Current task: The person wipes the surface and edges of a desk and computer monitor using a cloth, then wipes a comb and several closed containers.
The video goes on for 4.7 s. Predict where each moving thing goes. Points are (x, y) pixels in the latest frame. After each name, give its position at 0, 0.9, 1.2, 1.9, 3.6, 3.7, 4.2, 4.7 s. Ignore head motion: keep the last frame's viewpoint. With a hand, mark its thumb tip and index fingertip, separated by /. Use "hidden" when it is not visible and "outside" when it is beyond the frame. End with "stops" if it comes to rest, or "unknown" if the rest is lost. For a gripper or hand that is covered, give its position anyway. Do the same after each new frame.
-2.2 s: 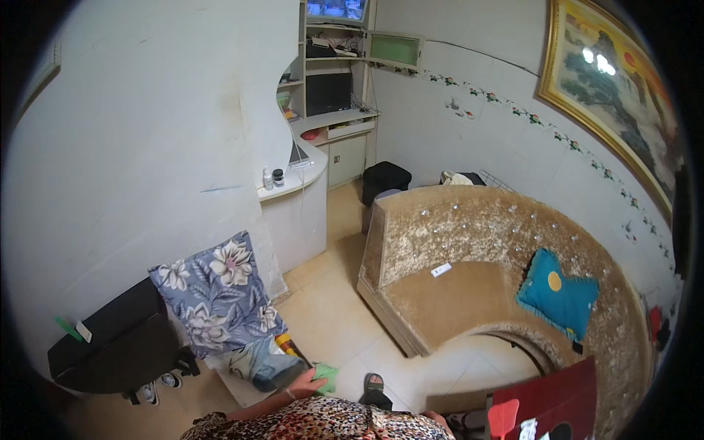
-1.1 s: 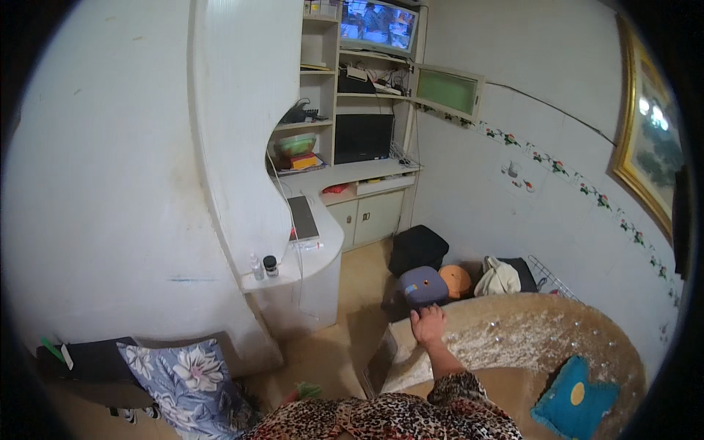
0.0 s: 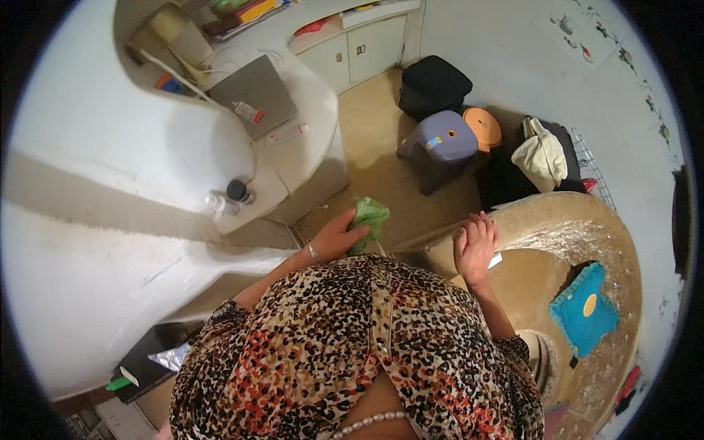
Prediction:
green cleaning cloth: (370, 220) (385, 215) (358, 203) (352, 199) (281, 187) (308, 202) (343, 195) (358, 195)
left hand: (367, 229)/(370, 217) (378, 222)/(386, 216) (357, 207)/(360, 204) (348, 206)/(351, 201) (283, 193)/(279, 200) (301, 212)/(295, 220) (352, 197)/(344, 198) (360, 190)/(346, 197)
right hand: (464, 231)/(466, 222) (423, 271)/(431, 254) (402, 301)/(411, 287) (477, 283)/(509, 268) (432, 137)/(440, 129) (437, 136)/(443, 118) (450, 138)/(450, 117) (431, 115)/(422, 106)

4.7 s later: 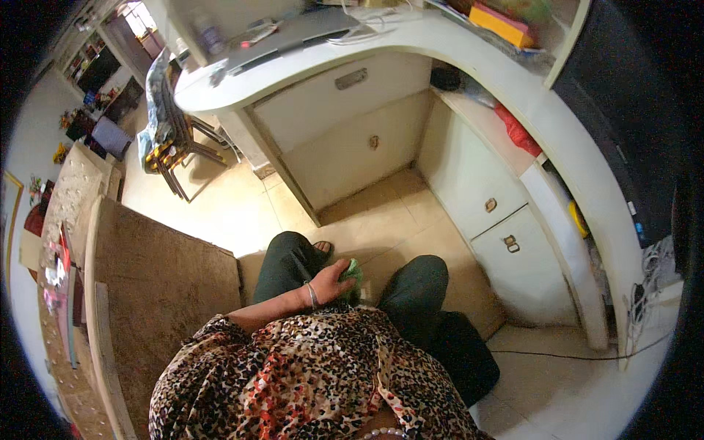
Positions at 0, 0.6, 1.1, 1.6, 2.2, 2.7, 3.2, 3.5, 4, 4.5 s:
green cleaning cloth: (351, 279) (356, 275) (332, 16) (307, 37) (253, 46) (346, 9) (264, 46) (265, 43) (315, 35) (283, 55)
closed gray laptop: (295, 36) (295, 36) (295, 36) (295, 36) (295, 36) (295, 36) (295, 36) (292, 33) (310, 28) (318, 29)
small red and white tube: (259, 36) (259, 36) (259, 36) (259, 36) (216, 49) (222, 50) stops
left hand: (354, 283)/(353, 268) (340, 281)/(352, 262) (261, 72)/(259, 55) (272, 79)/(261, 59) (270, 78)/(257, 59) (272, 77)/(259, 58) (240, 71)/(231, 49) (227, 72)/(218, 52) (236, 69)/(230, 51) (231, 69)/(225, 51)
right hand: (429, 376)/(442, 369) (368, 269)/(372, 240) (327, 10)/outside (315, 22)/(313, 14) (252, 36)/(250, 29) (344, 12)/(347, 11) (263, 65)/(272, 47) (268, 63)/(279, 44) (308, 52)/(321, 43) (254, 73)/(256, 70)

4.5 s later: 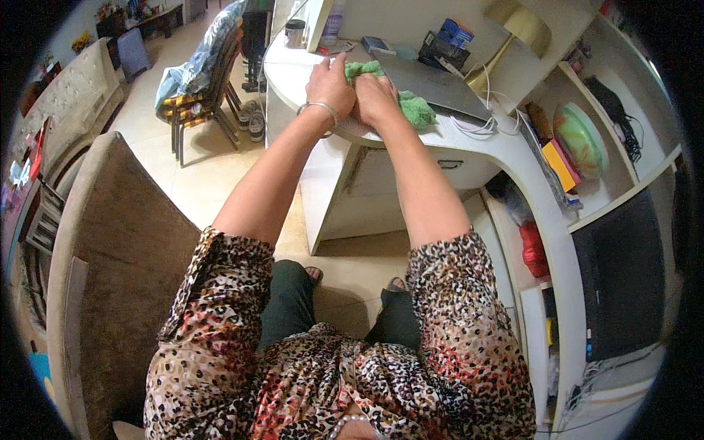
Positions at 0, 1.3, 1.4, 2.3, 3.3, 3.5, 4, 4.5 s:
green cleaning cloth: (396, 97) (383, 169) (354, 177) (410, 190) (542, 233) (568, 323) (560, 261) (509, 171)
left hand: (341, 77)/(343, 53) (352, 95)/(342, 77) (351, 93)/(342, 78) (341, 90)/(334, 77) (316, 83)/(313, 75) (324, 85)/(322, 78) (327, 93)/(328, 82) (331, 95)/(337, 81)
right hand: (359, 95)/(358, 91) (371, 174)/(375, 167) (349, 183)/(349, 174) (392, 186)/(406, 186) (560, 251)/(557, 252) (579, 340)/(577, 342) (565, 252)/(564, 258) (516, 160)/(517, 159)

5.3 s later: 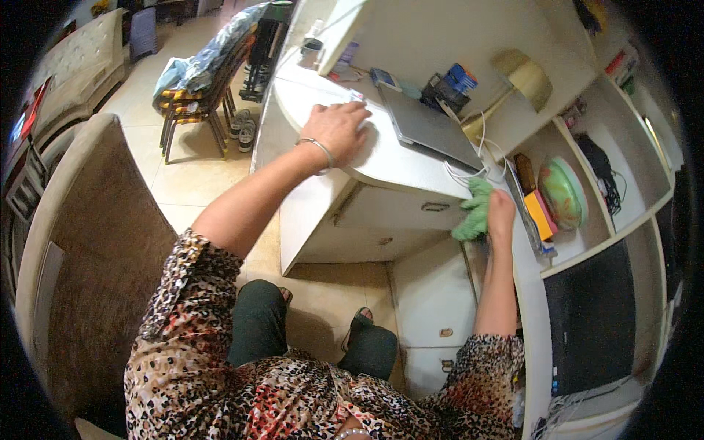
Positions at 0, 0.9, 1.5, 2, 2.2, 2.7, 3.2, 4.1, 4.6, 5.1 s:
green cleaning cloth: (475, 209) (372, 159) (371, 177) (303, 79) (282, 74) (364, 141) (437, 179) (452, 198) (377, 199) (347, 257)
left hand: (361, 130)/(366, 113) (357, 109)/(351, 75) (360, 111)/(353, 79) (382, 123)/(373, 88) (356, 111)/(345, 78) (355, 106)/(352, 92) (351, 117)/(345, 120) (341, 115)/(337, 115) (349, 114)/(343, 112) (332, 219)/(333, 214)
right hand: (492, 192)/(487, 195) (347, 110)/(351, 110) (340, 127)/(338, 117) (310, 93)/(302, 78) (287, 92)/(279, 78) (379, 155)/(373, 145) (427, 192)/(436, 180) (451, 203)/(463, 199) (367, 202)/(374, 194) (354, 227)/(354, 224)

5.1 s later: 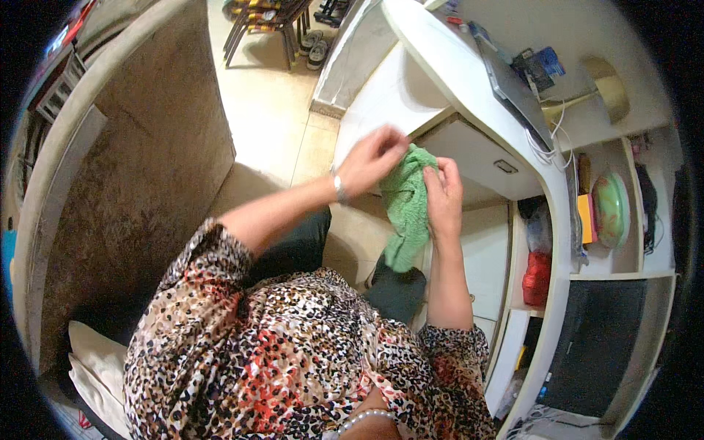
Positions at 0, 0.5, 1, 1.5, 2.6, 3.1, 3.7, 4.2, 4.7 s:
green cleaning cloth: (408, 198) (354, 211) (353, 155) (441, 106) (451, 153) (366, 167) (354, 110) (332, 211) (405, 138)
left hand: (404, 151)/(405, 147) (366, 211)/(371, 203) (364, 182)/(363, 172) (469, 133)/(473, 108) (478, 206)/(489, 161) (383, 191)/(386, 178) (371, 122)/(371, 136) (343, 202)/(352, 213) (421, 174)/(431, 158)
right hand: (424, 168)/(424, 165) (365, 215)/(364, 191) (486, 104)/(490, 78) (510, 133)/(519, 94) (540, 142)/(545, 98) (608, 192)/(599, 121) unknown

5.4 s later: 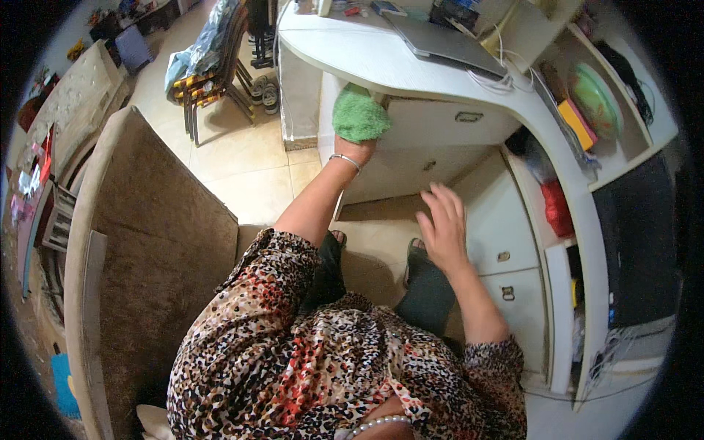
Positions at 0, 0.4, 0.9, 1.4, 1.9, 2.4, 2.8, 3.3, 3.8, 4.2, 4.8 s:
green cleaning cloth: (360, 114) (397, 208) (422, 197) (397, 134) (505, 133) (494, 134) (444, 130) (501, 136) (443, 147) (481, 141) (476, 144)
left hand: (375, 126)/(375, 113) (388, 224)/(394, 214) (387, 115)/(419, 75) (383, 102)/(421, 77) (379, 104)/(418, 75) (376, 103)/(417, 73) (382, 104)/(423, 74) (375, 103)/(417, 75) (373, 100)/(416, 73) (371, 102)/(417, 74) (378, 101)/(421, 74)
right hand: (422, 218)/(428, 198) (416, 249)/(412, 238) (418, 188)/(419, 182) (425, 122)/(419, 119) (493, 126)/(507, 129) (500, 130)/(503, 127) (457, 135)/(460, 132) (503, 137)/(508, 134) (463, 148)/(467, 143) (487, 147)/(490, 143) (479, 148)/(490, 145)

